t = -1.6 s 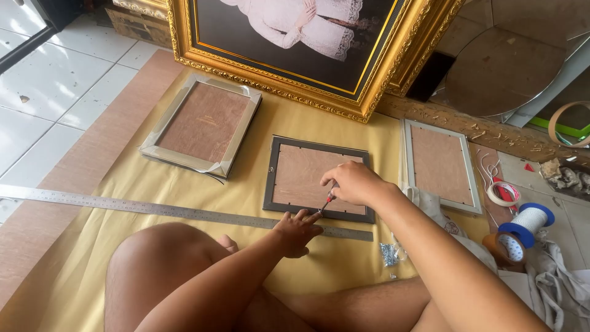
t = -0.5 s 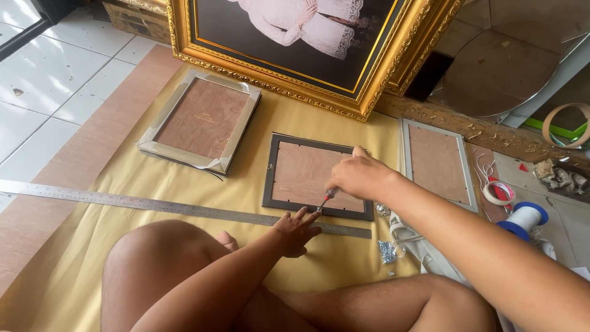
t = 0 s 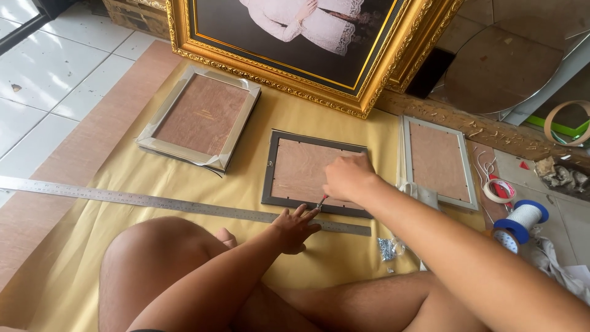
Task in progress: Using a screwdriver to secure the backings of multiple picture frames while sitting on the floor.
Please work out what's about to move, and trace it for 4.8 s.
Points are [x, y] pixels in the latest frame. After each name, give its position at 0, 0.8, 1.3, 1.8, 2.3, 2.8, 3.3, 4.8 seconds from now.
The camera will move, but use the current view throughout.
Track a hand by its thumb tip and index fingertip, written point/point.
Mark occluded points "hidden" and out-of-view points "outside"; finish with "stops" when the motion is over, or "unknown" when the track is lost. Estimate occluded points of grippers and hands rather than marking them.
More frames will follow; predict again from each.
right hand: [325, 184]/[334, 181] [336, 183]/[332, 192] [336, 191]/[325, 178] [336, 185]/[342, 192] [326, 180]/[332, 191] [330, 193]/[328, 194] [340, 182]/[330, 194] [325, 186]/[326, 190]

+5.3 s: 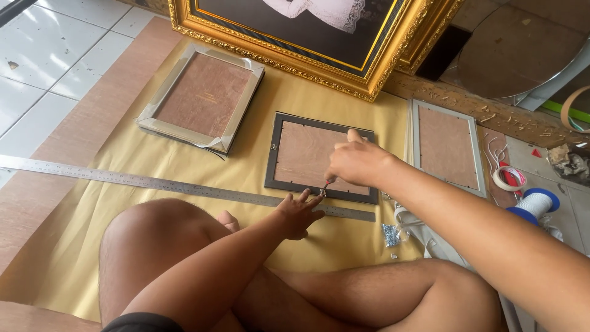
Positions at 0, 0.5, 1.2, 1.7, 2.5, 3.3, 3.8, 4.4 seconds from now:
right hand: [342, 164]/[338, 180] [335, 175]/[338, 169] [338, 170]/[338, 177] [342, 171]/[331, 177] [336, 174]/[334, 178] [338, 167]/[349, 179] [328, 168]/[329, 172] [328, 174]/[324, 176]

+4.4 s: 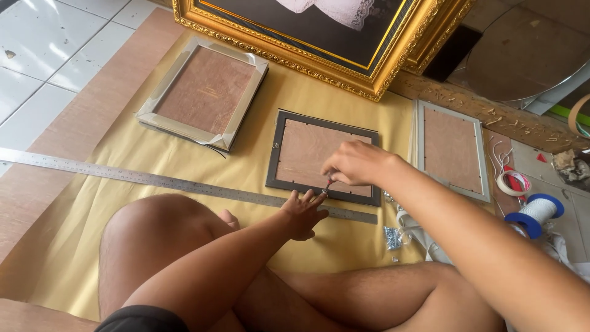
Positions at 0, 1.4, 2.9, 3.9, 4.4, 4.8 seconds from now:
right hand: [333, 175]/[328, 177] [334, 176]/[331, 178] [331, 167]/[337, 176] [339, 172]/[344, 181] [331, 176]/[331, 178] [357, 172]/[344, 177]

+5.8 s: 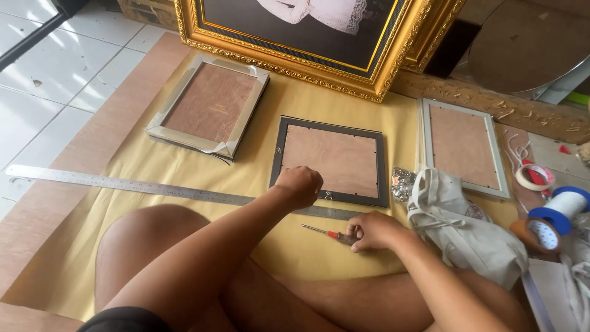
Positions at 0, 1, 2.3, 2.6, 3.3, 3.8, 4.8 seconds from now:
dark grey picture frame: [330, 160] [330, 160] [330, 160] [330, 160] [330, 160] [330, 162] [342, 168]
left hand: [315, 192]/[314, 193] [327, 198]/[325, 202] [326, 197]/[329, 194] [326, 196]/[329, 192] [317, 162]/[317, 161] [280, 155]/[266, 149] [283, 148]/[275, 149]
right hand: [353, 252]/[350, 237] [335, 190]/[337, 192] [337, 193]/[337, 192] [338, 193]/[338, 192] [353, 183]/[352, 182] [384, 181]/[386, 172] [404, 164]/[406, 178]

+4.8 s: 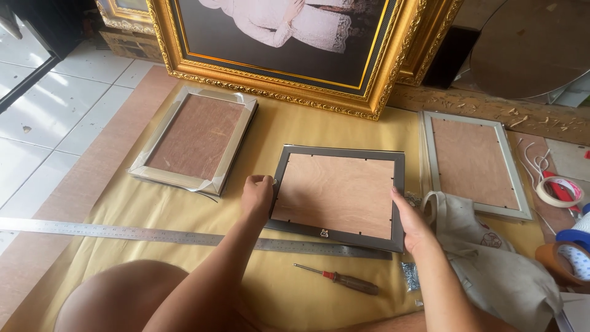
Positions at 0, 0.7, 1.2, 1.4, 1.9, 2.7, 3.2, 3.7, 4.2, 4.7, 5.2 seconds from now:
dark grey picture frame: [337, 196] [344, 154] [336, 152] [335, 160] [276, 161] [209, 135] [209, 131] [206, 131] [202, 134] [194, 130] [194, 130]
left hand: [271, 180]/[265, 180] [324, 180]/[323, 178] [298, 171]/[294, 173] [292, 172]/[285, 177] [114, 139]/[131, 138] [135, 172]/[146, 186] [154, 160]/[136, 166] [150, 155]/[134, 164] [181, 145]/[151, 132] [294, 173]/[294, 132] [399, 199]/[399, 163]
right hand: [405, 189]/[409, 201] [352, 196]/[356, 198] [408, 188]/[392, 194] [383, 209]/[374, 211] [311, 208]/[314, 204] [221, 170]/[236, 175] [222, 170]/[243, 158] [215, 176]/[238, 166] [302, 191]/[305, 192] [468, 177]/[464, 178] [533, 208]/[520, 211]

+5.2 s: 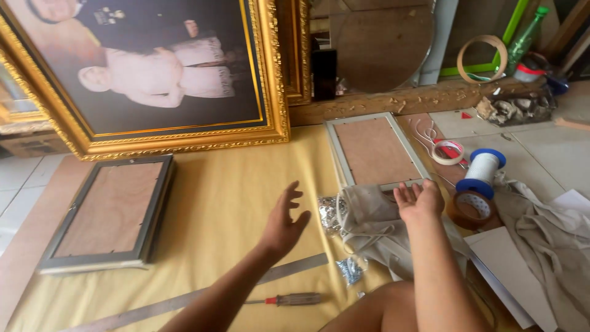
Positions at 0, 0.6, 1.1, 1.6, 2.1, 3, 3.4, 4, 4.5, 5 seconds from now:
pale grey picture frame: [376, 152] [373, 156] [372, 156] [371, 149] [263, 174] [267, 222] [259, 217] [249, 228] [247, 240] [247, 240]
long steel ruler: [171, 305] [171, 305] [171, 305] [171, 305] [171, 305] [171, 305] [171, 305] [171, 305] outside outside
left hand: [307, 216]/[297, 184] [356, 183]/[341, 173] [360, 177]/[353, 180] [334, 158]/[331, 170] [227, 208]/[234, 206] [162, 206]/[168, 201] [194, 230]/[204, 246] [203, 269]/[202, 271] [204, 282]/[189, 281] outside/[197, 318]
right hand: [427, 178]/[425, 184] [426, 164]/[425, 185] [415, 176]/[414, 186] [397, 158]/[403, 166] [268, 219]/[275, 212] [319, 221]/[318, 223] [298, 227]/[297, 234] [295, 245]/[293, 254] [309, 298]/[304, 277] [316, 293]/[327, 268]

